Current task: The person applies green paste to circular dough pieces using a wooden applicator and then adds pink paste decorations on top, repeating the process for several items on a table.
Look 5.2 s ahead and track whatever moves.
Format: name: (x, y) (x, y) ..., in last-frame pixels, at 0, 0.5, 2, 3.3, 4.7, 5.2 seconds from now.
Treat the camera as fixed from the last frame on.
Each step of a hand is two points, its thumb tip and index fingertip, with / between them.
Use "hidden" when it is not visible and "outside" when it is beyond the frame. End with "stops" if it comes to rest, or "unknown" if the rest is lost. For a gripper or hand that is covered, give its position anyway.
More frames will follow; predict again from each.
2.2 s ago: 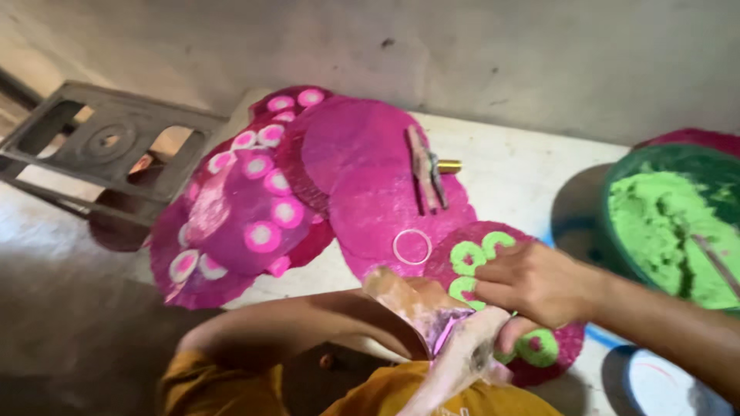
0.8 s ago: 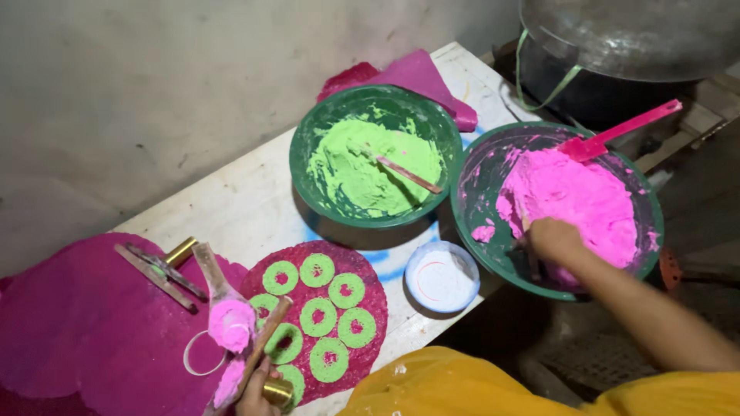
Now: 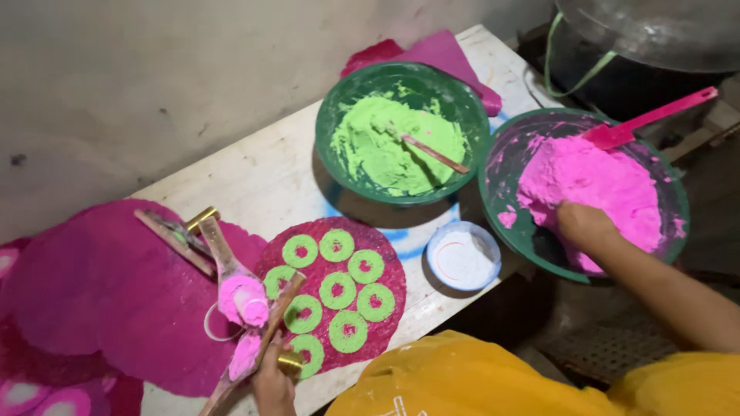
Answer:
wooden press with brass nozzle and pink dough: (249, 335) (273, 306) (230, 333) (266, 339) (239, 307) (312, 297)
wooden spatula coated in pink dough: (534, 212) (531, 199) (264, 296) (274, 336) (297, 314) hidden
left hand: (274, 338)/(277, 329) (291, 299)/(275, 290) (243, 322)/(229, 314) (278, 345)/(260, 326) (252, 308)/(223, 297) (332, 324)/(330, 308)
right hand: (559, 218)/(564, 219) (548, 217)/(529, 206) (291, 306)/(265, 289) (304, 330)/(290, 326) (336, 318)/(328, 302) (402, 214)/(408, 154)

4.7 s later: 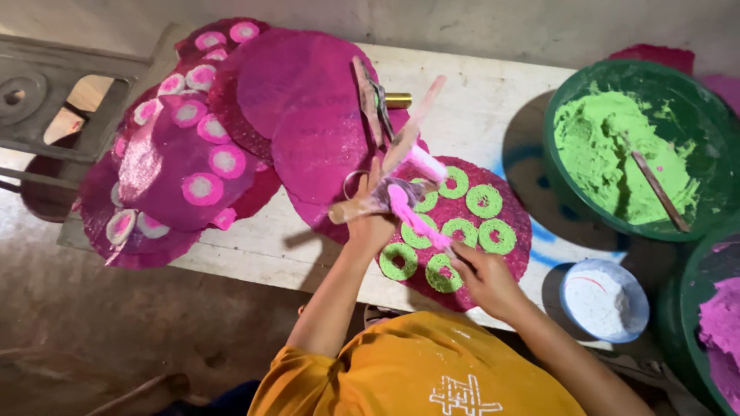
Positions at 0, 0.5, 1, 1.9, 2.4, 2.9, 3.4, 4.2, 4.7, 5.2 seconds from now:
wooden press with brass nozzle and pink dough: (393, 191) (445, 229) (449, 264) (434, 246) (413, 243) (419, 235) (442, 213) (448, 185) (435, 178) (498, 181)
left hand: (402, 199)/(388, 173) (447, 263)/(451, 249) (455, 289)/(459, 266) (340, 198)/(370, 167) (342, 201)/(354, 198) (348, 184)/(367, 180) (370, 166)/(388, 172) (381, 136)/(393, 138) (375, 135)/(386, 138) (396, 177)/(396, 176)
right hand: (462, 263)/(461, 244) (665, 240)/(711, 185) (523, 262)/(543, 201) (485, 241)/(467, 277) (451, 249)/(463, 284) (459, 245)/(454, 278) (473, 230)/(482, 256) (482, 196)/(488, 223) (465, 188)/(478, 218) (527, 195)/(502, 219)

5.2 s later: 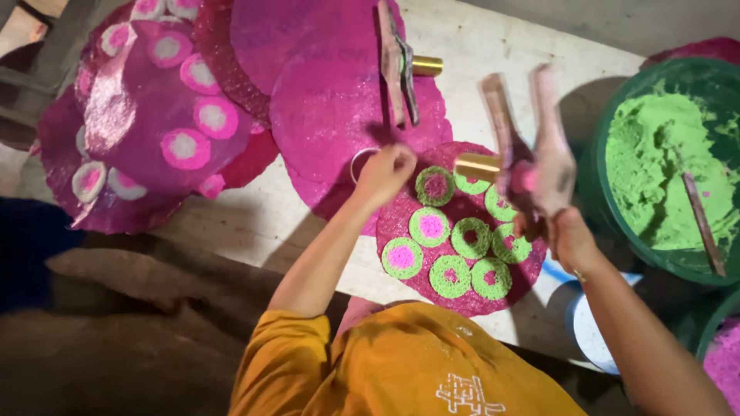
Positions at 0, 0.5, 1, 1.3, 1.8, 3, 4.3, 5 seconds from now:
wooden press with brass nozzle and pink dough: (530, 176) (571, 230) (603, 264) (567, 246) (467, 240) (507, 243) (480, 205) (520, 217)
dark red round mat with green dough rings: (462, 228) (459, 227) (458, 217) (456, 215) stops
left hand: (414, 155)/(414, 153) (397, 179)/(392, 170) (410, 156)/(407, 143) (422, 241)/(420, 218) (378, 174)/(397, 193) (437, 172)/(453, 190) (413, 135)/(433, 157) (458, 141)/(475, 164)
right hand: (562, 201)/(523, 216) (606, 284)/(540, 250) (632, 324)/(567, 277) (589, 275)/(538, 272) (507, 242)/(512, 282) (538, 263)/(539, 284) (509, 225)/(513, 234) (552, 239)/(552, 244)

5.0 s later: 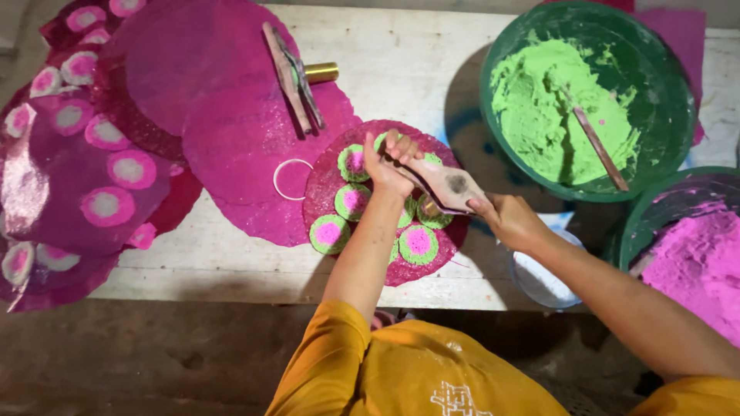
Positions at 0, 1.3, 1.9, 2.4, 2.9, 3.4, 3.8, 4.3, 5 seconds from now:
wooden press with brass nozzle and pink dough: (443, 187) (469, 315) (497, 365) (487, 235) (367, 212) (341, 210) (349, 207) (374, 163) (405, 203)
wooden spatula coated in pink dough: hidden (672, 276) (672, 276) (672, 276) (622, 272) (655, 268) (688, 264) (738, 259) (446, 210)
left hand: (370, 134)/(390, 150) (487, 346)/(509, 325) (466, 324)/(491, 310) (477, 268)/(501, 264) (373, 240)/(378, 223) (351, 246)/(360, 240) (361, 236)/(367, 225) (395, 186)/(385, 162) (420, 221)/(423, 211)
right hand: (473, 199)/(481, 204) (533, 353)/(548, 299) outside/(605, 394) outside (629, 259)/(646, 249) outside (690, 259)/(694, 260) outside (466, 229)/(458, 214)

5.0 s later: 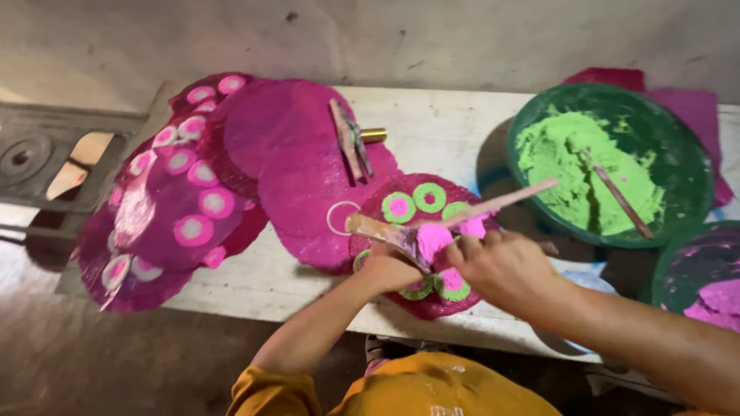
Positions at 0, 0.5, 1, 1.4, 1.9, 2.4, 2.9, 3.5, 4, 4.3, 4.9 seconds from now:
wooden press with brass nozzle and pink dough: (428, 240) (382, 220) (365, 220) (331, 203) (317, 180) (358, 161) (485, 245) (419, 226) (457, 179) (479, 177) (464, 160)
wooden spatula coated in pink dough: (460, 240) (417, 221) (410, 221) (414, 215) (397, 227) (472, 216) (702, 328) hidden hidden hidden hidden
left hand: (440, 256)/(444, 250) (398, 231)/(396, 220) (375, 228)/(375, 225) (363, 209)/(360, 211) (360, 185)/(345, 156) (377, 180)/(370, 163) (465, 280)/(488, 274) (449, 281)/(460, 255) (385, 177)/(439, 138) (423, 158)/(446, 144) (429, 145)/(440, 148)
right hand: (478, 259)/(471, 247) (444, 238)/(429, 221) (454, 230)/(433, 212) (455, 228)/(440, 208) (423, 251)/(414, 219) (504, 260)/(501, 230) (609, 245)/(592, 181) (472, 272)/(466, 237) (546, 231)/(492, 268) (534, 239)/(520, 275) (506, 220)/(506, 253)

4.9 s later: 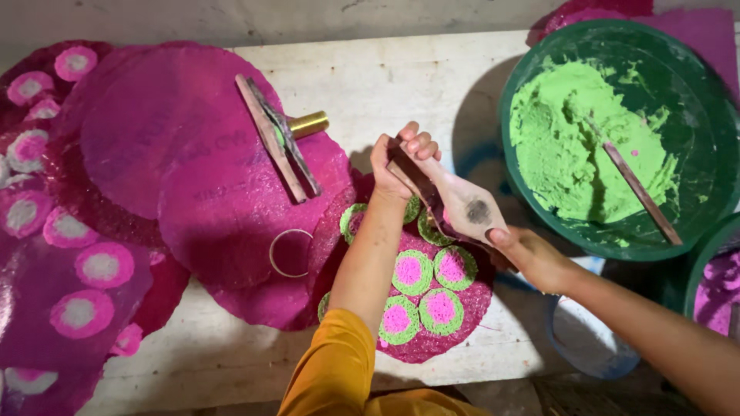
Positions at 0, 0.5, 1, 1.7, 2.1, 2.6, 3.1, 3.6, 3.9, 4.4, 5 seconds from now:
wooden press with brass nozzle and pink dough: (457, 208) (446, 199) (408, 189) (263, 286) (201, 363) (178, 363) stops
wooden press with brass nozzle and green dough: (279, 135) (279, 135) (279, 135) (279, 135) (279, 135) (279, 135) (283, 142) (270, 136) (178, 175) (189, 165) (189, 165)
dark red round mat with green dough rings: (405, 266) (405, 266) (405, 266) (405, 266) (405, 266) (405, 257) (406, 255) (405, 258) (406, 258) (405, 256) (358, 148)
left hand: (390, 137)/(405, 140) (377, 125)/(396, 121) (348, 124)/(362, 125) (168, 206)/(207, 193) (238, 263)/(247, 272) (270, 235)/(269, 230) (331, 213)/(330, 197) (296, 173)/(266, 168) (210, 209)/(154, 196) (330, 202)/(324, 197) (279, 126)/(277, 131)
right hand: (498, 231)/(497, 261) (490, 219)/(472, 242) (454, 208)/(457, 237) (370, 318)/(345, 296) (446, 266)/(437, 249) (500, 258)/(506, 250) (486, 242)/(492, 244) (484, 245)/(488, 247) (487, 245)/(492, 244) (484, 227)/(490, 225) (425, 92)/(430, 91)

